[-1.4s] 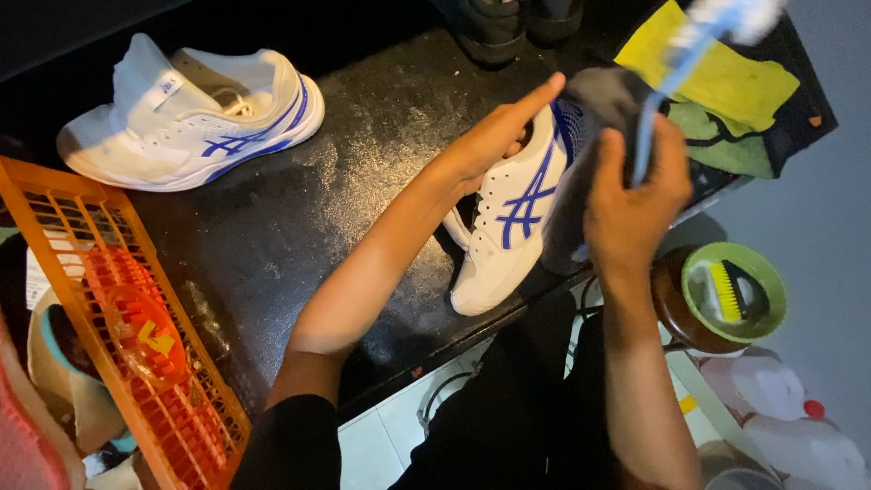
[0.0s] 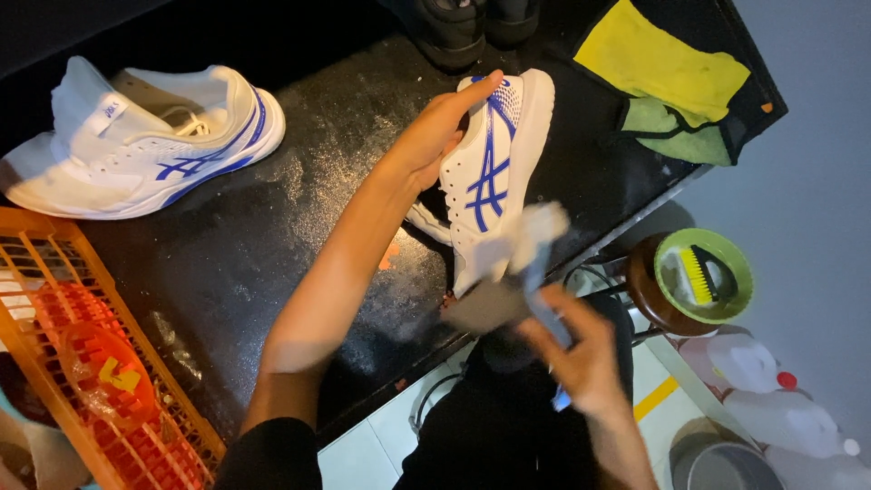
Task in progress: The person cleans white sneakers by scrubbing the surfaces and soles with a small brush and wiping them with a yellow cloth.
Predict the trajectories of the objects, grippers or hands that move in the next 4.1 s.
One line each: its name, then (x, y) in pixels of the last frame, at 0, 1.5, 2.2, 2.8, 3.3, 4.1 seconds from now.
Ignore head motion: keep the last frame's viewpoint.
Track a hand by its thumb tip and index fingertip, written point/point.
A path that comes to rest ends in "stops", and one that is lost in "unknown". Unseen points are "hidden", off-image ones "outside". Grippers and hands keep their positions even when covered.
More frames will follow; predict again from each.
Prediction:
white sneaker with blue stripes: (490, 184) (468, 182) (451, 203) (415, 215) (417, 211) (526, 217)
blue long-handled brush: (540, 299) (724, 216) (544, 219) (624, 171) (598, 128) (584, 280)
gray cloth: (493, 308) (614, 225) (496, 260) (555, 220) (541, 130) (567, 141)
left hand: (501, 78)/(516, 110) (426, 30)/(445, 125) (366, 94)/(409, 166) (255, 73)/(342, 149) (278, 65)/(363, 164) (527, 191)/(473, 203)
right hand: (524, 329)/(523, 306) (667, 247)/(675, 243) (524, 242)/(525, 228) (603, 179)/(608, 173) (599, 136)/(616, 97) (596, 310)/(597, 258)

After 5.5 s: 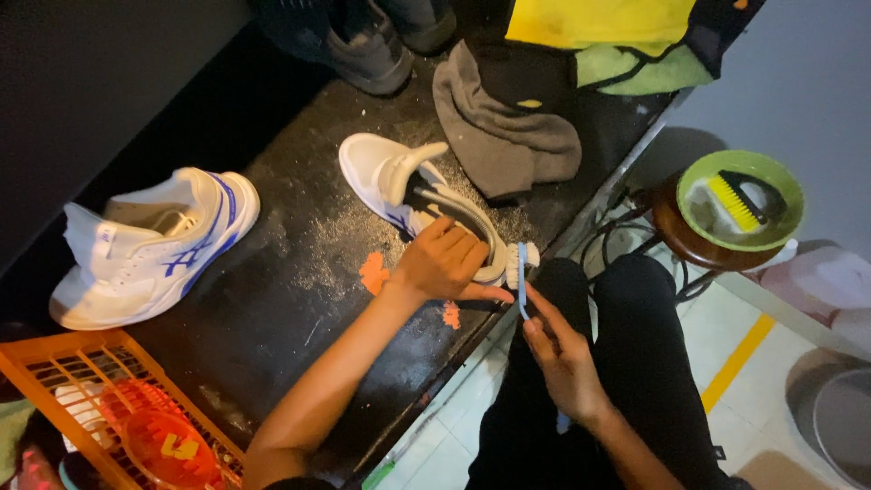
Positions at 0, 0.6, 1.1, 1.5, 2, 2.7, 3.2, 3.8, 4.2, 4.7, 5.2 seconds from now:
white sneaker with blue stripes: (419, 204) (411, 210) (402, 222) (400, 222) (402, 219) (406, 216) (411, 217) (416, 222) (438, 201) (430, 200) (424, 202)
blue long-handled brush: (529, 320) (531, 324) (530, 310) (532, 304) (541, 277) (552, 291) (572, 326) (568, 331) (525, 328) (492, 313) (495, 302)
left hand: (515, 307)/(469, 264) (491, 276)/(473, 255) (502, 256)/(478, 241) (499, 255)/(478, 243) (502, 257)/(482, 247) (501, 267)/(480, 256) (476, 282)/(480, 248) (493, 211)/(447, 257) (458, 238)/(430, 248) (453, 216)/(431, 242) (454, 217)/(429, 237)
right hand: (530, 327)/(527, 286) (534, 331)/(526, 290) (526, 314)/(521, 274) (530, 312)/(528, 271) (552, 286)/(535, 249) (563, 302)/(540, 267) (578, 333)/(563, 292) (569, 334)/(560, 291) (529, 337)/(519, 296) (502, 335)/(480, 298) (500, 321)/(489, 283)

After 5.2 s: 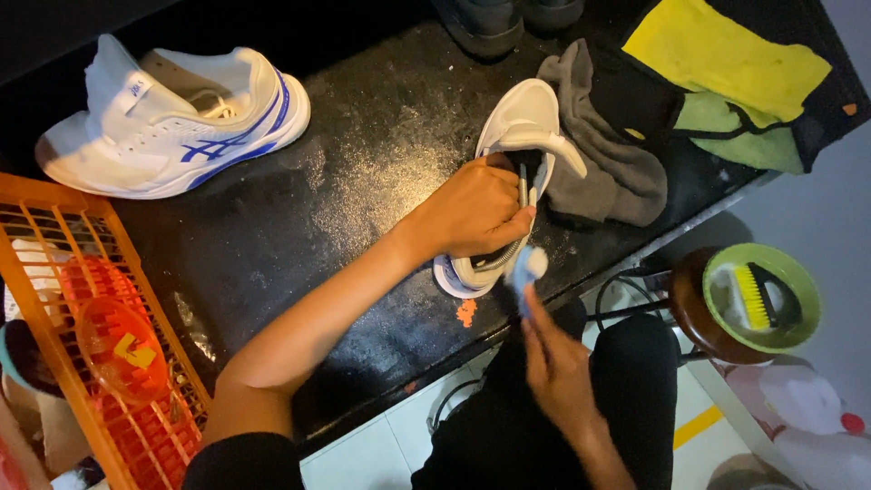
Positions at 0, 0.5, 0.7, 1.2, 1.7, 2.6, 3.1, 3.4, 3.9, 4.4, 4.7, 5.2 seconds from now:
white sneaker with blue stripes: (506, 184) (505, 171) (501, 172) (472, 168) (463, 175) (462, 173) (460, 176) (469, 173) (481, 179) (495, 181) stops
blue long-handled brush: (529, 313) (506, 334) (533, 337) (550, 311) (578, 300) (587, 297) (605, 280) (659, 282) (768, 310) (743, 322) (743, 322) (752, 326)
left hand: (535, 211)/(493, 222) (542, 201)/(505, 213) (551, 202)/(503, 216) (492, 261)/(506, 235) (518, 267)/(518, 244) (528, 260)/(530, 239) (536, 262)/(534, 240) (538, 266)/(539, 240) (564, 281)/(546, 233) (568, 283)/(548, 240) stops
right hand: (525, 334)/(532, 292) (507, 362)/(504, 321) (526, 358)/(537, 318) (541, 335)/(549, 293) (578, 331)/(576, 288) (588, 328)/(576, 279) (613, 319)/(604, 271) (657, 292)/(663, 246) (756, 313)/(760, 308) (734, 328)/(734, 317) (735, 340)/(736, 318) (751, 329)/(750, 323)

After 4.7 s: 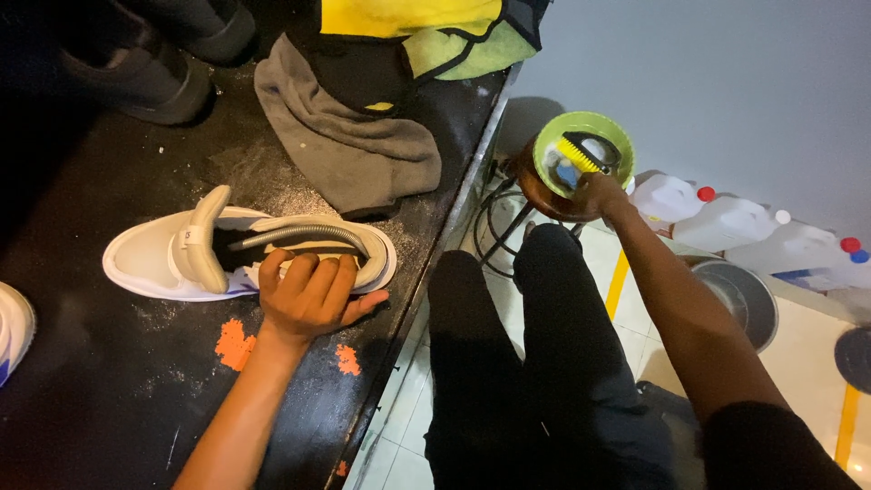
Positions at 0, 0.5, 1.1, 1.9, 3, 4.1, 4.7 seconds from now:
white sneaker with blue stripes: (245, 253) (247, 253) (244, 254) (242, 252) (230, 256) (207, 252) (193, 250)
blue long-handled brush: (581, 186) (587, 188) (591, 197) (603, 214) (549, 201) (413, 243) (402, 270)
left hand: (383, 295)/(344, 267) (382, 295)/(345, 268) (380, 295)/(344, 266) (386, 282)/(341, 271) (384, 279)/(332, 264) (360, 252)/(326, 245) (305, 251)/(310, 266)
right hand: (584, 205)/(576, 187) (587, 191)/(584, 185) (593, 209)/(593, 199) (604, 222)/(603, 206) (552, 209)/(545, 178) (449, 278)/(406, 240) (450, 306)/(402, 264)

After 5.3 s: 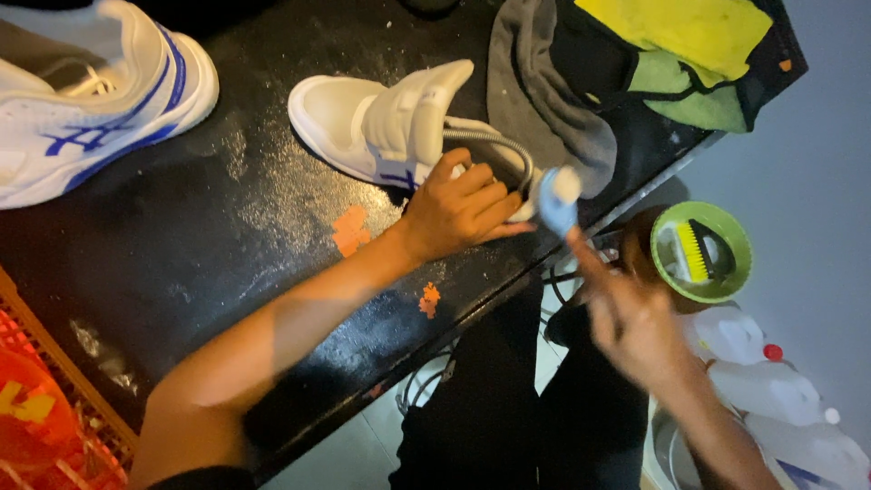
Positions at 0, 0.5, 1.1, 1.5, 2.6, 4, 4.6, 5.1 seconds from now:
white sneaker with blue stripes: (408, 143) (411, 142) (431, 141) (446, 133) (469, 134) (469, 151) (471, 145) (450, 150)
blue long-handled brush: (574, 242) (560, 251) (558, 266) (550, 271) (495, 272) (500, 260) (481, 277) (498, 210)
left hand: (536, 220)/(513, 197) (538, 223)/(516, 197) (548, 230)/(528, 200) (523, 258)/(506, 200) (479, 174)/(464, 180) (480, 170)/(454, 192) (472, 162)/(454, 186) (417, 122)/(403, 159)
right hand: (585, 283)/(565, 256) (570, 289)/(557, 257) (566, 287)/(560, 246) (564, 289)/(551, 254) (502, 307)/(484, 266) (507, 300)/(488, 265) (491, 305)/(465, 269) (504, 241)/(496, 193)

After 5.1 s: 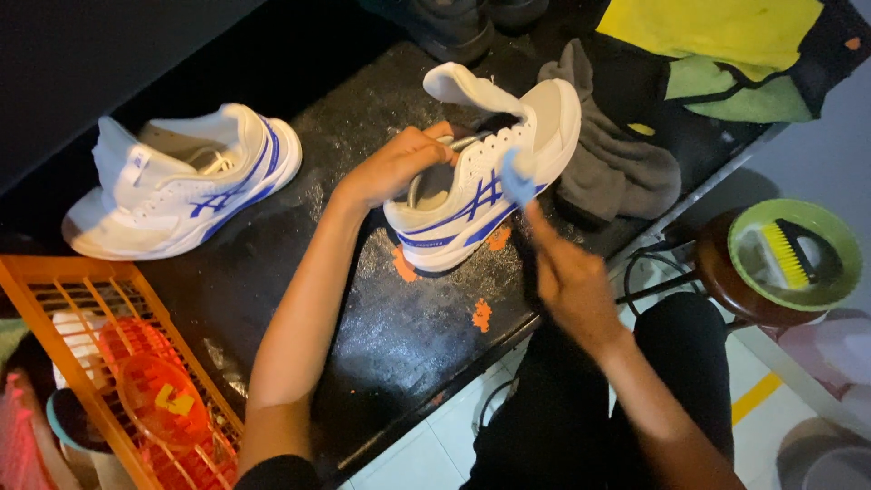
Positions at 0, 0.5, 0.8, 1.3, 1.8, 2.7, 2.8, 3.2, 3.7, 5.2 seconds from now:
white sneaker with blue stripes: (483, 177) (484, 179) (487, 180) (486, 183) (500, 183) (513, 175) (505, 169) (515, 171) (512, 165) (504, 149)
blue long-handled brush: (535, 225) (510, 259) (511, 257) (534, 245) (481, 280) (503, 295) (524, 274) (521, 287) (533, 267) (524, 275)
left hand: (453, 158)/(444, 190) (457, 162)/(444, 188) (455, 157)/(445, 185) (459, 173)/(435, 192) (488, 179)/(464, 195) (505, 177)/(471, 199) (509, 178)/(477, 201) (531, 193)/(509, 201) (517, 178)/(491, 198) (509, 165)/(495, 188)
right hand: (545, 252)/(531, 209) (525, 292)/(501, 254) (523, 286)/(498, 243) (538, 266)/(530, 217) (494, 305)/(468, 264) (512, 317)/(494, 282) (531, 294)/(523, 253) (525, 307)/(521, 271) (531, 285)/(529, 241) (521, 288)/(522, 246)

